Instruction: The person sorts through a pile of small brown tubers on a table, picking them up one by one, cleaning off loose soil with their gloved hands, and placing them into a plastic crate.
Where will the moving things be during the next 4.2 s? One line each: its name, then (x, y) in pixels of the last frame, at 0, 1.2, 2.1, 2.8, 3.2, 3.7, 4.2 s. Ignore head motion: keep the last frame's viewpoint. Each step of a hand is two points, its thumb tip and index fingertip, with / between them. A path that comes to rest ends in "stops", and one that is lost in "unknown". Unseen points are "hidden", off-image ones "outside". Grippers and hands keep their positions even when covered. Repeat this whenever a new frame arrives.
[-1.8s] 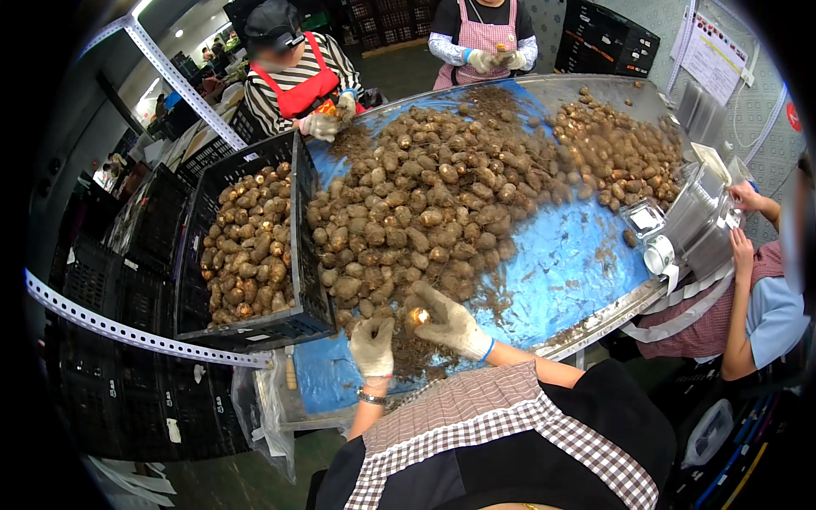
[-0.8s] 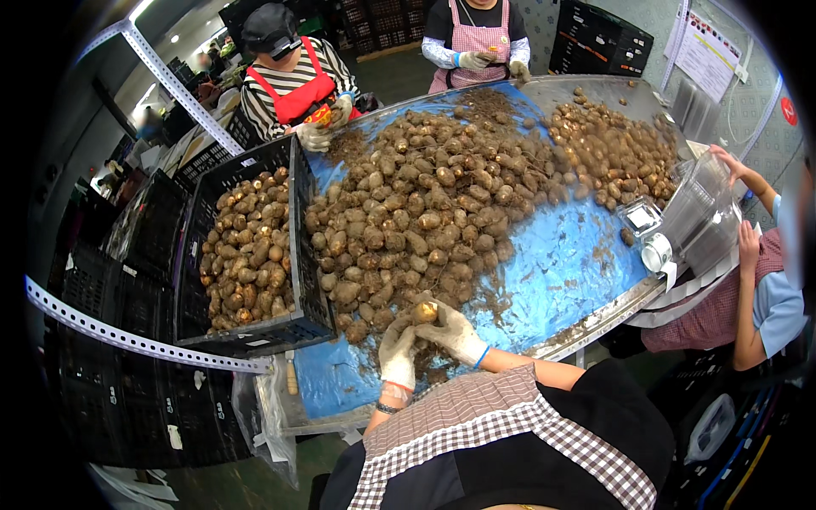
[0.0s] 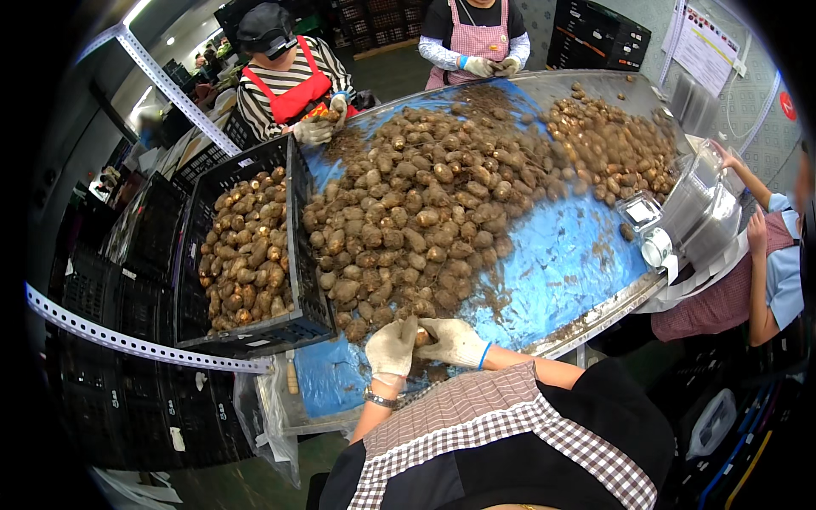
brown tuber with pale yellow tip: (420, 335) (419, 325) (421, 320) (413, 315) (413, 316) hidden hidden
left hand: (413, 321)/(405, 332) (410, 327)/(408, 318) (409, 326)/(408, 333) (419, 334)/(401, 311) (415, 331)/(396, 312) (390, 321)/(379, 308) (403, 313)/(390, 304)
right hand: (417, 353)/(416, 326) (416, 344)/(415, 312) (420, 337)/(413, 310) (418, 320)/(411, 306) (419, 317)/(413, 305) (396, 308)/(388, 307) (402, 296)/(398, 299)

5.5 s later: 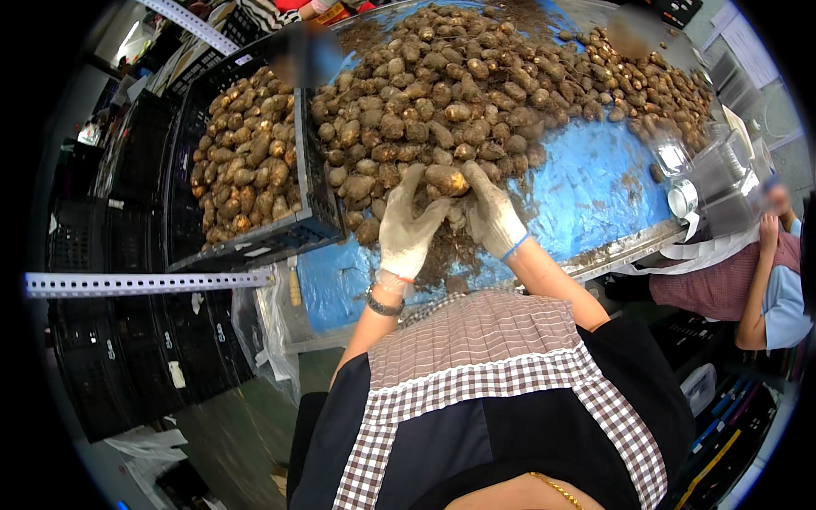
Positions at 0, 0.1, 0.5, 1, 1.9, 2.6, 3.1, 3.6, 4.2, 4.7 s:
brown tuber with pale yellow tip: (446, 180) (442, 191) (444, 196) (421, 205) (414, 214) hidden hidden hidden hidden hidden
round hairy brown tuber: (455, 283) (455, 283) (455, 283) (455, 283) (455, 283) (455, 283) (455, 283) (436, 233) (392, 239) (359, 214)
left hand: (443, 201)/(420, 170) (446, 203)/(422, 170) (401, 196)/(408, 195) (404, 210)/(404, 219) (411, 214)/(402, 187) (386, 248)/(386, 242) (425, 259)/(422, 241) (424, 252)/(414, 230) (387, 229)/(406, 210) (363, 219)/(359, 187)
right hand: (475, 163)/(443, 168) (468, 174)/(434, 185) (468, 181)/(441, 187) (450, 190)/(417, 207) (442, 198)/(410, 213) (589, 132)/(564, 120) (452, 282)/(465, 263) (455, 218)/(444, 215) (406, 234)/(402, 212) (408, 230)/(407, 218)

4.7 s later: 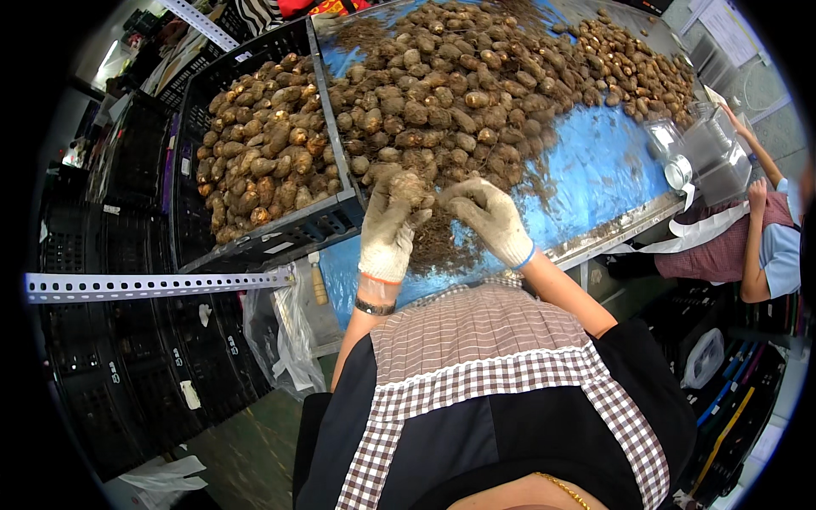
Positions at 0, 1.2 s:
left hand: (403, 199)/(392, 170) (433, 210)/(409, 177)

